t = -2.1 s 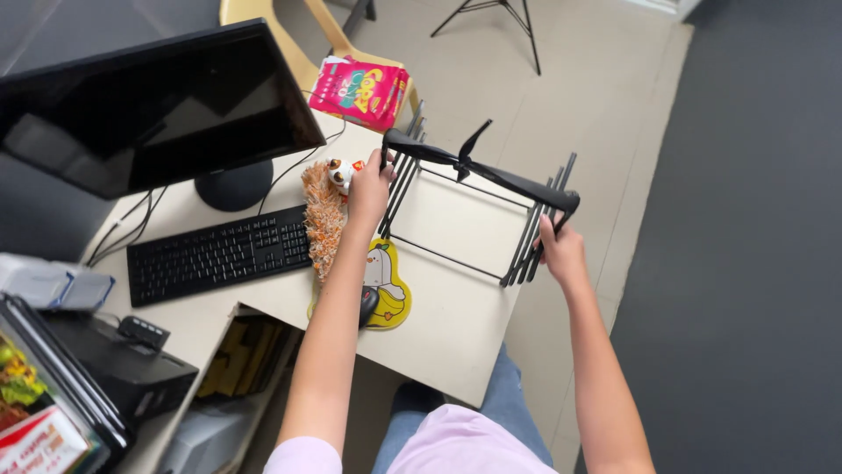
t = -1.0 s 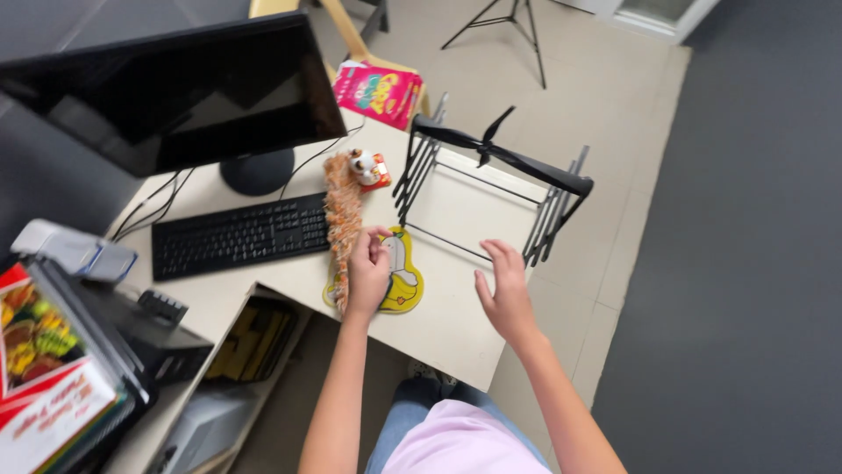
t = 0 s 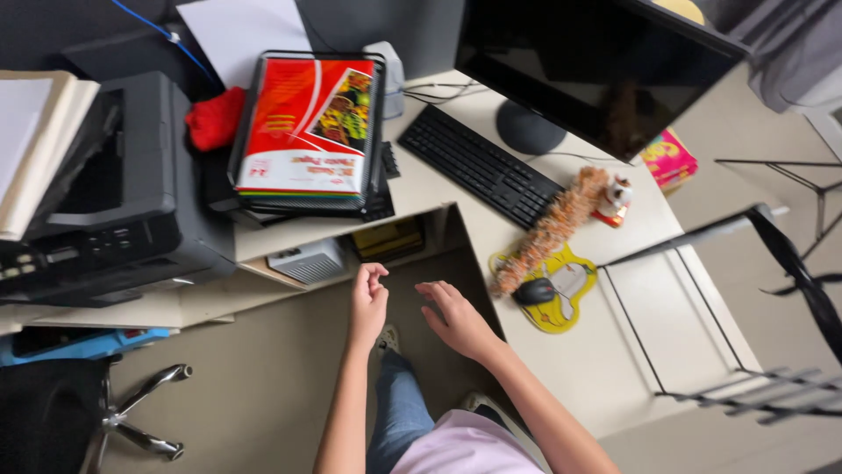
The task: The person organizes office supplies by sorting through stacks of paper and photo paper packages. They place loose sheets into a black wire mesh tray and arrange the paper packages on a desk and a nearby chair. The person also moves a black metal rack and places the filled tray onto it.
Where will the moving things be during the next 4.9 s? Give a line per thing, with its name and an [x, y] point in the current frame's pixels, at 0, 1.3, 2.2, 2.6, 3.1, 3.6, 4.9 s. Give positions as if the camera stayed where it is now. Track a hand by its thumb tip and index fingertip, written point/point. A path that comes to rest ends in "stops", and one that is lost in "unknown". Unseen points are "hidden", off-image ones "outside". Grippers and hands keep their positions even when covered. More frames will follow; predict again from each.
mesh tray with red photo paper pack: [308, 129] [333, 158] [371, 179] [467, 241] [546, 312] [570, 300] [575, 295]
left hand: [385, 289]/[386, 277] [233, 160]/[227, 155] [273, 159]/[267, 173] [403, 197]/[394, 201] [518, 258]/[510, 256] [553, 243]/[548, 240] [557, 239]/[550, 237]
right hand: [425, 310]/[420, 287] [369, 167]/[384, 176] [418, 189]/[425, 207] [504, 283]/[504, 294] [583, 367]/[579, 377] [601, 345]/[596, 355] [601, 339]/[596, 348]

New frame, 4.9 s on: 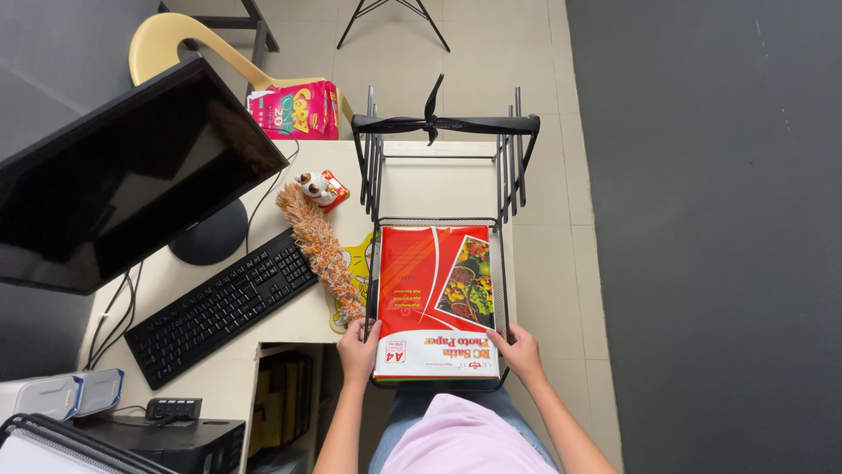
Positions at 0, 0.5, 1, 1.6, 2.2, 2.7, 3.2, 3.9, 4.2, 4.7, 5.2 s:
mesh tray with red photo paper pack: [437, 302] [437, 295] [440, 284] [444, 281] [449, 273] [445, 285] [445, 283] [447, 280] [445, 280] [445, 278] [447, 271]
left hand: [378, 323]/[373, 326] [379, 316]/[374, 318] [384, 303]/[376, 309] [384, 298]/[378, 304] [390, 254]/[385, 256] [386, 236]/[383, 243] [387, 235]/[386, 247] [394, 235]/[376, 218] [396, 236]/[377, 207] [393, 230]/[376, 212] [396, 224]/[383, 217]
right hand: [489, 332]/[494, 336] [488, 325]/[495, 329] [489, 314]/[494, 317] [501, 288]/[500, 298] [509, 266]/[502, 282] [506, 270]/[497, 295] [494, 227]/[522, 206] [496, 229]/[506, 209] [496, 232]/[506, 212] [498, 228]/[507, 211] [503, 218]/[508, 210]

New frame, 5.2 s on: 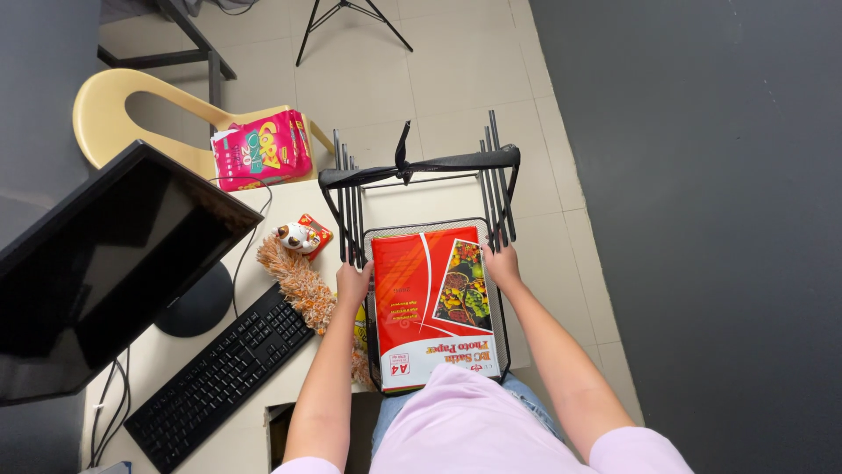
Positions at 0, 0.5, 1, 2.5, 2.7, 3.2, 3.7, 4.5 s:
mesh tray with red photo paper pack: [432, 305] [431, 298] [430, 299] [429, 286] stops
right hand: [483, 244]/[487, 235] [481, 252]/[491, 228] [481, 254]/[497, 226] [480, 246]/[488, 229] [479, 248]/[486, 238] [477, 250]/[483, 244] [478, 266]/[480, 242] [482, 268]/[485, 242]

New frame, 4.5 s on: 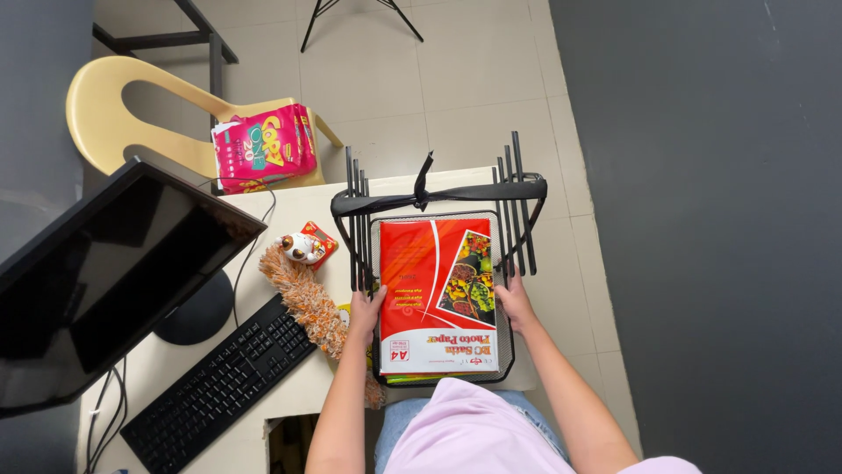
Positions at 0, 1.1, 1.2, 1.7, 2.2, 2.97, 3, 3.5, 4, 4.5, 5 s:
black metal tray rack: [438, 216] [436, 221] [436, 223] [435, 221] [435, 227] [434, 226] [435, 228] [437, 229] [434, 234] stops
mesh tray with red photo paper pack: [438, 298] [436, 289] [435, 291] [433, 288] [432, 288] [431, 284] [432, 286] [432, 277] [431, 274] [432, 272] [430, 260]
right hand: [494, 288]/[499, 261] [491, 276]/[499, 262] [491, 277]/[496, 263] [490, 282]/[497, 264] [489, 280]/[496, 270] [489, 296]/[498, 274] [489, 296]/[498, 274] [489, 288]/[494, 273] [488, 283]/[495, 269] [491, 289]/[498, 273] [488, 282]/[494, 278]

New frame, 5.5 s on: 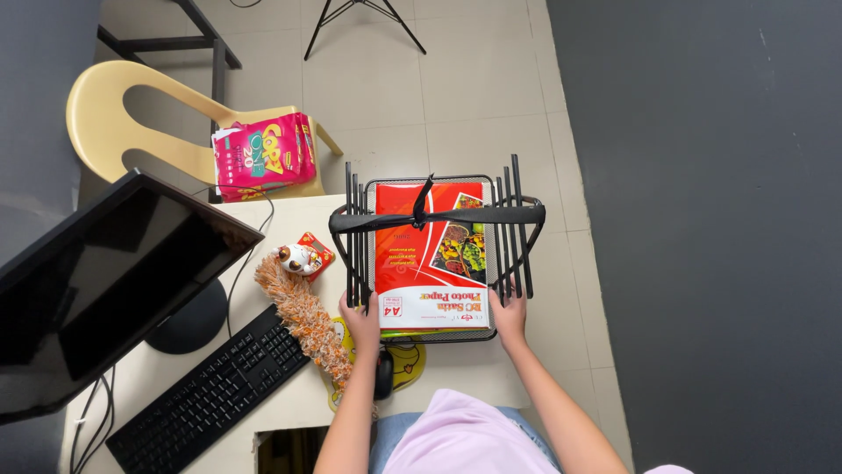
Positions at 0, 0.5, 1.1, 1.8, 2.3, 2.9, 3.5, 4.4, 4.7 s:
mesh tray with red photo paper pack: [432, 258] [430, 247] [425, 247] [427, 253] [426, 261] [473, 273] stops
left hand: [376, 294]/[361, 288] [407, 329]/[381, 291] [387, 327]/[381, 298] [383, 334]/[379, 319] [374, 335]/[376, 314] [376, 432]/[365, 406] outside outside outside
right hand: [491, 291]/[510, 277] [463, 319]/[475, 282] [466, 317]/[459, 285] [465, 330]/[461, 298] [457, 338]/[458, 307] [377, 439]/[360, 407] outside outside outside

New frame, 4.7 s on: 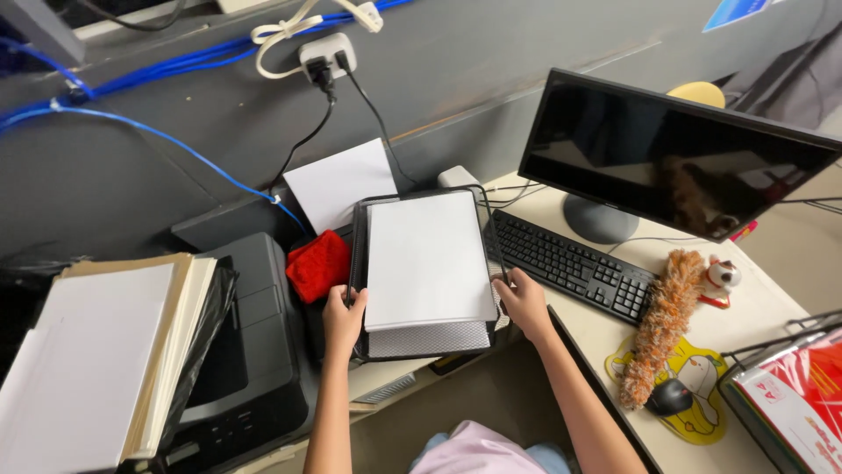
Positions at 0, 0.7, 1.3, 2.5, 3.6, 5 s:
black metal tray rack: [789, 362] [789, 362] [789, 362] [789, 362] [789, 362] outside
mesh tray with white paper: [426, 273] [549, 297] [685, 372] [781, 443] [839, 429] outside
left hand: [366, 292]/[353, 294] [478, 291]/[471, 281] [609, 335]/[607, 323] [715, 385]/[712, 369] [760, 371]/[756, 357] [822, 341]/[835, 313]
right hand: [496, 280]/[506, 289] [623, 348]/[635, 359] [765, 472]/[769, 465] outside outside outside

